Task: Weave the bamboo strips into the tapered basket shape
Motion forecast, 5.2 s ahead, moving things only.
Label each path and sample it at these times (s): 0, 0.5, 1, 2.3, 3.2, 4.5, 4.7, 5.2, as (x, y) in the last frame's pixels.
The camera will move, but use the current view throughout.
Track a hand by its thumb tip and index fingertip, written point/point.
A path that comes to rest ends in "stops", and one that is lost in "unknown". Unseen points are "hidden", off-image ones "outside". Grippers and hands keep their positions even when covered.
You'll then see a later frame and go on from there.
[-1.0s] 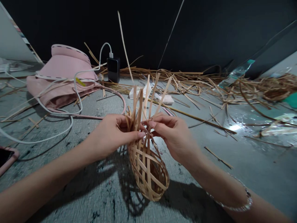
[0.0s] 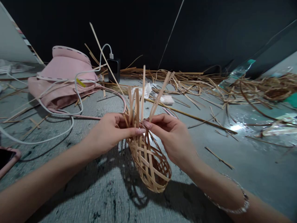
partly woven bamboo basket: (148, 156) (147, 158) (146, 157) (147, 158) (149, 159) (147, 163) stops
left hand: (145, 133)/(144, 127) (146, 123)/(143, 131) (141, 123)/(140, 130) (145, 125)/(142, 129) (144, 134)/(144, 127) (144, 133)/(142, 130) (145, 132)/(143, 130) (146, 130)/(143, 128)
right hand: (143, 123)/(147, 123) (140, 126)/(146, 128) (140, 125)/(143, 117) (137, 127)/(144, 125) (143, 126)/(146, 122) (143, 129)/(146, 125) (144, 127)/(145, 126) (141, 131)/(147, 123)

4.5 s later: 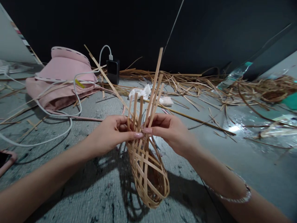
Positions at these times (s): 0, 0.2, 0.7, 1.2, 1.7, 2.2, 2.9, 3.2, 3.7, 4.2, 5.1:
partly woven bamboo basket: (147, 166) (147, 166) (146, 165) (145, 167) (146, 169) (147, 169) (145, 169) (146, 170) (147, 172) (149, 174) (152, 164)
left hand: (144, 135)/(141, 132) (145, 133)/(143, 132) (145, 132)/(143, 130) (146, 130)/(145, 131) (145, 132)/(141, 134) (142, 132)/(142, 135) (144, 124)/(139, 127) (146, 121)/(137, 122) (138, 113)/(136, 120) (131, 101)/(133, 112) (128, 110)/(128, 115)
right hand: (142, 131)/(145, 127) (143, 129)/(145, 127) (141, 133)/(146, 125) (144, 128)/(144, 124) (136, 124)/(140, 125) (140, 124)/(143, 123) (141, 125)/(138, 124) (141, 126)/(139, 124) (138, 129)/(140, 125) (138, 130)/(138, 127) (141, 126)/(143, 125)

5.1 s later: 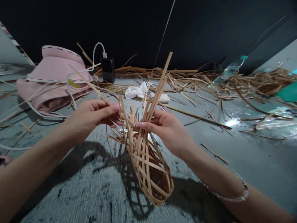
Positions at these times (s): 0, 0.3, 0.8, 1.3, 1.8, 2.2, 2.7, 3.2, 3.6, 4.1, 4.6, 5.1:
partly woven bamboo basket: (148, 162) (148, 160) (147, 161) (142, 168) (142, 165) (142, 167) (142, 169) (141, 166) (140, 165) (138, 166) (140, 166) (140, 170)
left hand: (122, 108)/(122, 113) (123, 126)/(131, 122) (139, 131)/(135, 134) (137, 133)/(134, 139) (136, 129)/(135, 135) (136, 131)/(138, 136) (136, 131)/(136, 138) (133, 124)/(131, 129) (132, 124)/(130, 130) (131, 127)/(134, 130) (133, 126)/(134, 132) (133, 129)/(136, 135)
right hand: (135, 124)/(138, 123) (137, 122)/(140, 120) (139, 120)/(142, 118) (135, 123)/(139, 121) (138, 120)/(142, 119) (136, 122)/(139, 120) (136, 123)/(141, 121) (140, 122)/(146, 118) (140, 122)/(146, 121) (137, 124)/(144, 121) (138, 122)/(143, 119) (135, 125)/(140, 121)

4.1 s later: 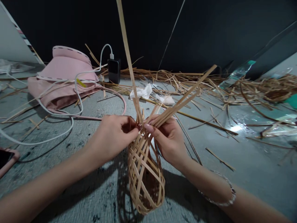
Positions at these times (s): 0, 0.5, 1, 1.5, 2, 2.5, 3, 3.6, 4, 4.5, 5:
partly woven bamboo basket: (145, 168) (147, 168) (147, 172) (148, 168) (150, 168) (150, 172) (150, 169) (151, 170) (151, 170) (150, 169) (151, 167)
left hand: (137, 128)/(140, 132) (140, 127)/(141, 133) (140, 130)/(142, 137) (132, 134)/(142, 136) (141, 133)/(138, 141) (143, 135)/(138, 142) (142, 132)/(134, 140) (142, 132)/(136, 141) (143, 131)/(136, 140) (142, 130)/(136, 139) (141, 128)/(134, 138)
right hand: (145, 126)/(151, 122) (145, 123)/(150, 121) (143, 126)/(147, 122) (145, 124)/(150, 118) (146, 124)/(150, 118) (146, 125)/(150, 121) (146, 124)/(152, 120) (146, 126)/(152, 120) (143, 129)/(152, 120) (146, 125)/(150, 120) (147, 124)/(156, 119)

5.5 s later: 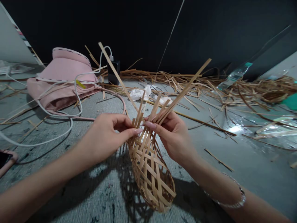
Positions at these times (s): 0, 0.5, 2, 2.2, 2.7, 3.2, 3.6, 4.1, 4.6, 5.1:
partly woven bamboo basket: (150, 167) (150, 171) (150, 166) (150, 166) (150, 167) (149, 167) (150, 167) (148, 173) (149, 176) (148, 174)
left hand: (141, 130)/(137, 137) (143, 135)/(141, 142) (140, 128)/(137, 137) (140, 129)/(139, 133) (138, 128)/(135, 134) (137, 128)/(135, 135) (139, 128)/(136, 133) (139, 132)/(138, 138) (138, 136)/(140, 142) (139, 136)/(137, 141)
right hand: (146, 123)/(153, 118) (144, 126)/(152, 121) (147, 124)/(156, 118) (147, 125)/(157, 118) (146, 124)/(156, 118) (146, 124)/(155, 119) (145, 124)/(154, 118) (141, 129)/(148, 118) (140, 130)/(148, 121) (140, 131)/(149, 120)

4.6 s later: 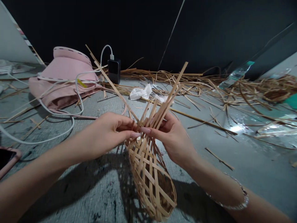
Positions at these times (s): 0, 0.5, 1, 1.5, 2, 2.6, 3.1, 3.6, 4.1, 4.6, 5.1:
partly woven bamboo basket: (150, 173) (149, 170) (149, 171) (150, 170) (150, 169) (150, 168) stops
left hand: (139, 133)/(141, 140) (140, 134)/(137, 139) (140, 132)/(136, 139) (138, 131)/(139, 136) (138, 129)/(139, 135) (140, 129)/(142, 133) (140, 128)/(142, 133) (138, 126)/(140, 128) (137, 126)/(139, 127) (139, 126)/(141, 128) (139, 127)/(140, 134)
right hand: (141, 128)/(149, 119) (141, 128)/(150, 118) (141, 128)/(147, 116) (143, 127)/(151, 117) (143, 126)/(152, 118) (145, 125)/(155, 118) (144, 126)/(153, 116) (146, 125)/(159, 119) (146, 125)/(160, 119) (147, 124)/(160, 117) (144, 127)/(155, 118)

